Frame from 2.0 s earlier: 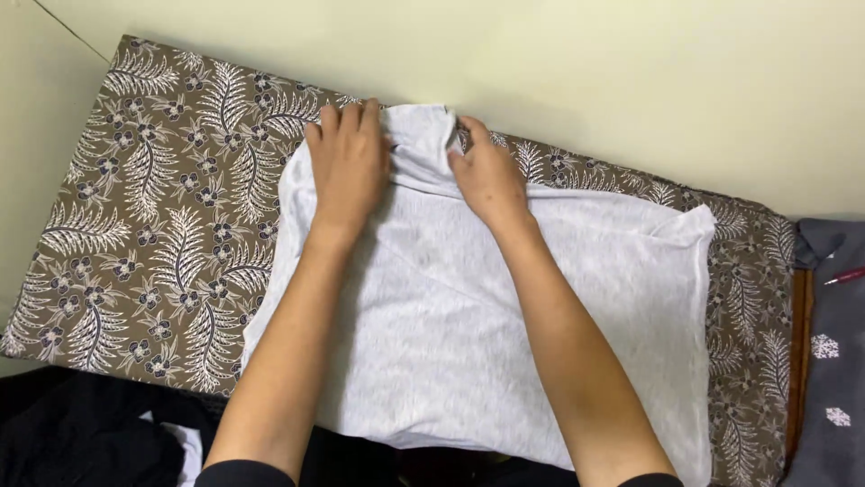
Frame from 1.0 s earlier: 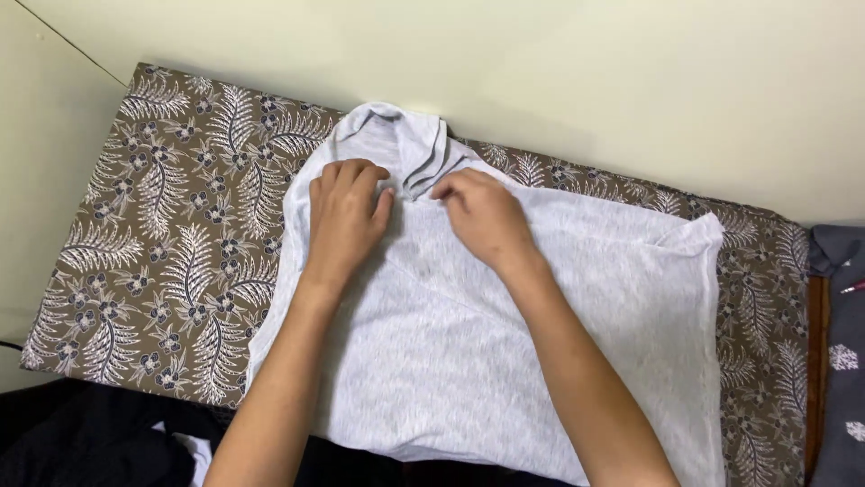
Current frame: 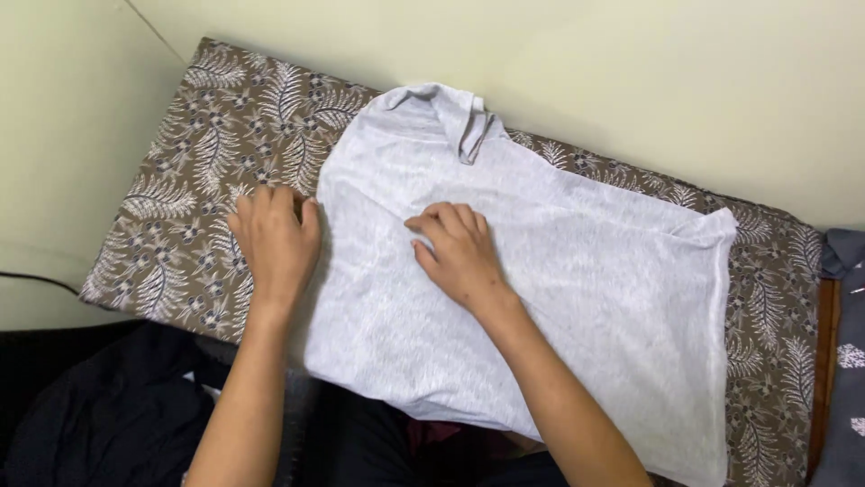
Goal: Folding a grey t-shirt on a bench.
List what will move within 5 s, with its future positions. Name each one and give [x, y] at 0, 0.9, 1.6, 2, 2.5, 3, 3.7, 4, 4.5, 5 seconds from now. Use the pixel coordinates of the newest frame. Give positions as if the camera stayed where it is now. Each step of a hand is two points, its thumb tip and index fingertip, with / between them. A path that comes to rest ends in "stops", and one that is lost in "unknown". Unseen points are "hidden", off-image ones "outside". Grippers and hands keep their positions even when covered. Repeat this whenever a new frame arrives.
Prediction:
light grey t-shirt: [507, 287] [531, 294] [527, 322] [535, 308] [550, 319] [530, 287] [538, 274] [530, 261] [520, 264] [513, 235]
left hand: [309, 204]/[299, 206] [315, 291]/[300, 299] [301, 345]/[288, 348] [317, 359]/[304, 365] [402, 400]/[389, 386] [480, 390]/[485, 386] [629, 460]/[649, 439] [642, 449]/[651, 427] [641, 327]/[652, 304] [635, 167]/[651, 153]
right hand: [416, 247]/[411, 229] [424, 337]/[427, 302] [413, 410]/[421, 401] [437, 396]/[440, 391] [531, 428]/[533, 417] [585, 422]/[597, 420] [721, 460]/[755, 449] [728, 456]/[734, 450] [726, 346]/[732, 335] [741, 177]/[764, 175]

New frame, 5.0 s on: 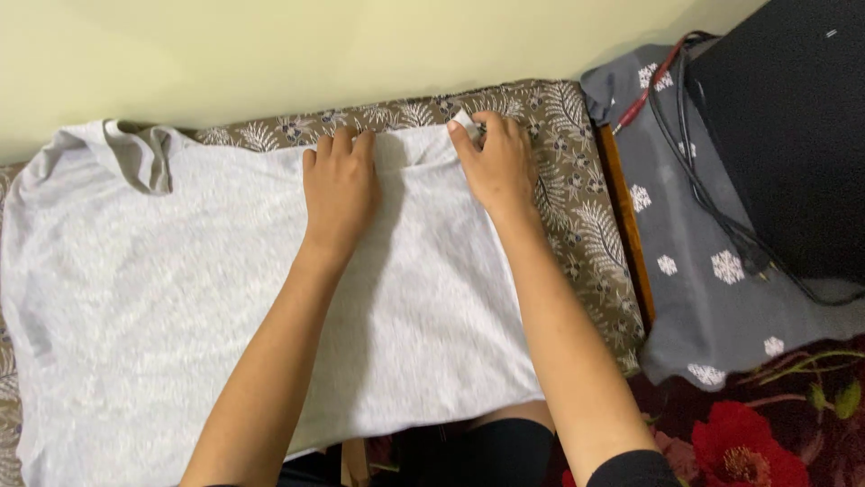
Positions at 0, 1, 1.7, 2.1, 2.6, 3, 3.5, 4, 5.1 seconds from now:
light grey t-shirt: [264, 298] [274, 304] [266, 308] [271, 314] [275, 322] [298, 321] [313, 317] [321, 318] [333, 327]
left hand: [358, 163]/[365, 141] [388, 141]/[390, 136] [362, 121]/[367, 110] [397, 177]/[381, 146] [346, 188]/[336, 157] [283, 237]/[272, 210] [234, 177]/[236, 177] [276, 219]/[242, 183] [168, 305]/[148, 272]
right hand: [456, 127]/[479, 114] [482, 126]/[481, 113] [462, 123]/[467, 107] [475, 135]/[481, 130] [419, 204]/[442, 151] [411, 225]/[424, 184] [321, 235]/[331, 184] [324, 227]/[337, 177] [246, 289]/[239, 248]

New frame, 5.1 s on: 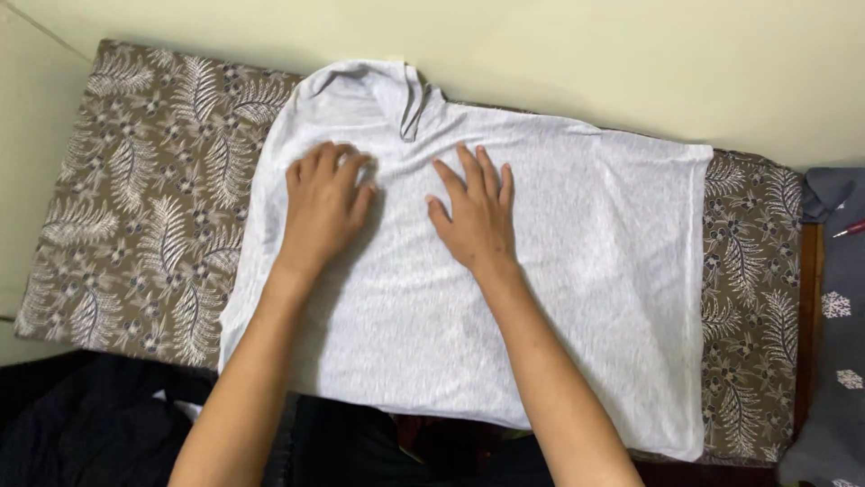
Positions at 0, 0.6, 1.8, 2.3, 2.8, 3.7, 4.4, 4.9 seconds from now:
light grey t-shirt: [466, 268] [478, 262] [471, 276] [484, 260] [484, 260] [500, 259] [499, 257] [501, 273]
left hand: [369, 191]/[366, 157] [253, 237]/[229, 209] [209, 369]/[181, 372] [226, 385]/[212, 386] [446, 417]/[445, 385] [565, 413]/[581, 403] [653, 430]/[675, 418] [643, 436]/[661, 428]
right hand: [429, 203]/[436, 164] [413, 277]/[425, 233] [337, 407]/[325, 386] [348, 401]/[346, 397] [496, 416]/[492, 387] [676, 429]/[694, 425] [725, 427]/[731, 427] [746, 460]/[783, 458]

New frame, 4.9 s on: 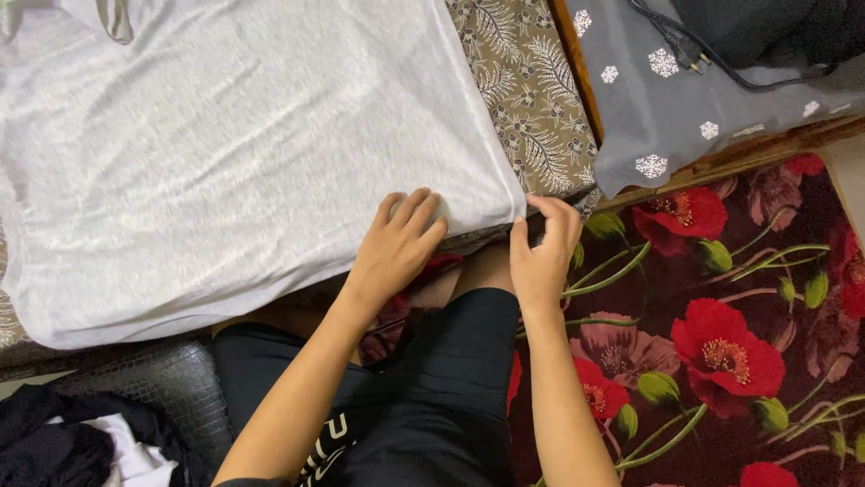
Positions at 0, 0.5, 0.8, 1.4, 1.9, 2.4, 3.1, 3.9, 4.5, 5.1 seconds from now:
light grey t-shirt: [243, 146] [236, 143] [241, 147] [228, 143] [228, 143] [213, 124] [222, 122] [242, 136] [245, 154] [214, 154]
left hand: [430, 235]/[435, 219] [430, 230]/[434, 222] [428, 213]/[426, 189] [369, 123]/[357, 88] [335, 20]/outside [321, 10]/outside [337, 5]/outside [281, 40]/[270, 13] [65, 73]/[38, 56] [43, 87]/outside
right hand: [521, 219]/[539, 201] [492, 211]/[488, 211] [486, 210]/[483, 200] [402, 119]/[399, 79] [353, 32]/outside outside outside [357, 38]/[351, 1] [125, 69]/[123, 21] [89, 75]/[72, 74]

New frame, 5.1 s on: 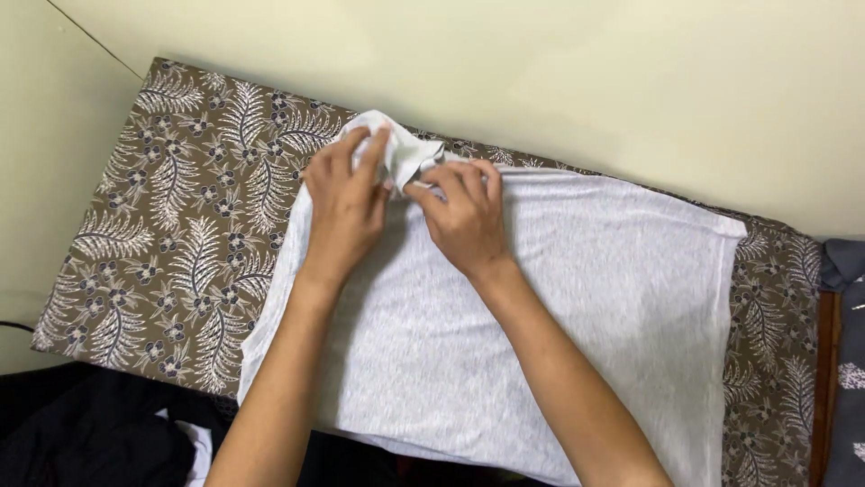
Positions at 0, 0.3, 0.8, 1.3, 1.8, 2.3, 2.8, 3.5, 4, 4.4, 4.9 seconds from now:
light grey t-shirt: [493, 314] [496, 313] [501, 321] [507, 346] [518, 365] [523, 379] [522, 377] [520, 367] [515, 367] [508, 365] [505, 345]
left hand: [385, 184]/[385, 132] [389, 214]/[399, 199] [395, 214]/[385, 216] [398, 264]/[379, 218] [359, 281]/[346, 286] [330, 332]/[324, 326] [354, 358]/[343, 349] [323, 287]/[311, 250] [317, 286]/[303, 241] [314, 283]/[285, 243] [319, 229]/[309, 235]
right hand: [424, 189]/[415, 186] [430, 236]/[416, 224] [434, 247]/[437, 232] [445, 274]/[442, 253] [466, 288]/[464, 273] [473, 340]/[472, 324] [473, 372]/[470, 357] [349, 326]/[363, 283] [327, 271]/[334, 231] [336, 285]/[328, 271] [416, 252]/[423, 212]

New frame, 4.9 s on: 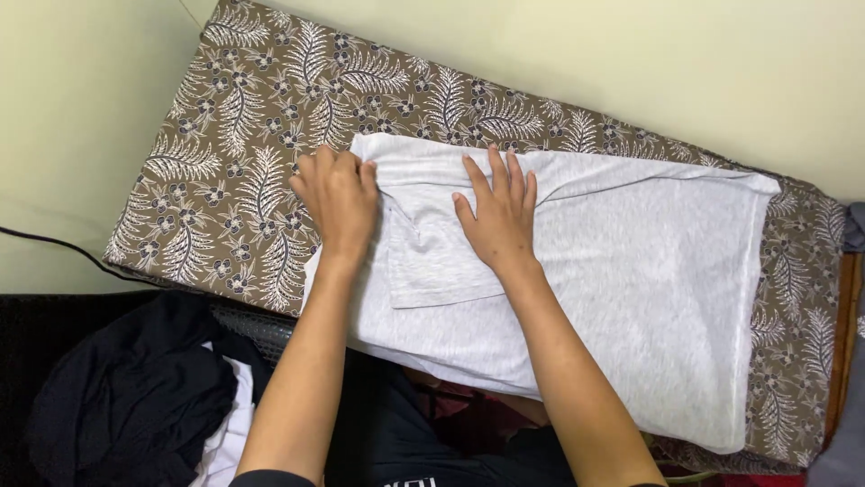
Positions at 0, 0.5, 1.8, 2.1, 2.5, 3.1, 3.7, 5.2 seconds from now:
light grey t-shirt: [538, 281] [538, 290] [535, 280] [523, 281] [526, 279] [517, 270] [518, 267] [523, 272]
left hand: [372, 164]/[362, 170] [403, 234]/[393, 199] [553, 219]/[556, 200] [540, 201]/[541, 199] [578, 213]/[578, 199] [563, 199]/[563, 193] [538, 192]/[549, 177] [674, 239]/[669, 237]
right hand: [457, 195]/[468, 158] [452, 301]/[453, 277] [610, 220]/[616, 185] [611, 200]/[623, 177] [626, 193]/[632, 181] [693, 225]/[703, 205] [712, 255]/[734, 239] [756, 273]/[750, 265]

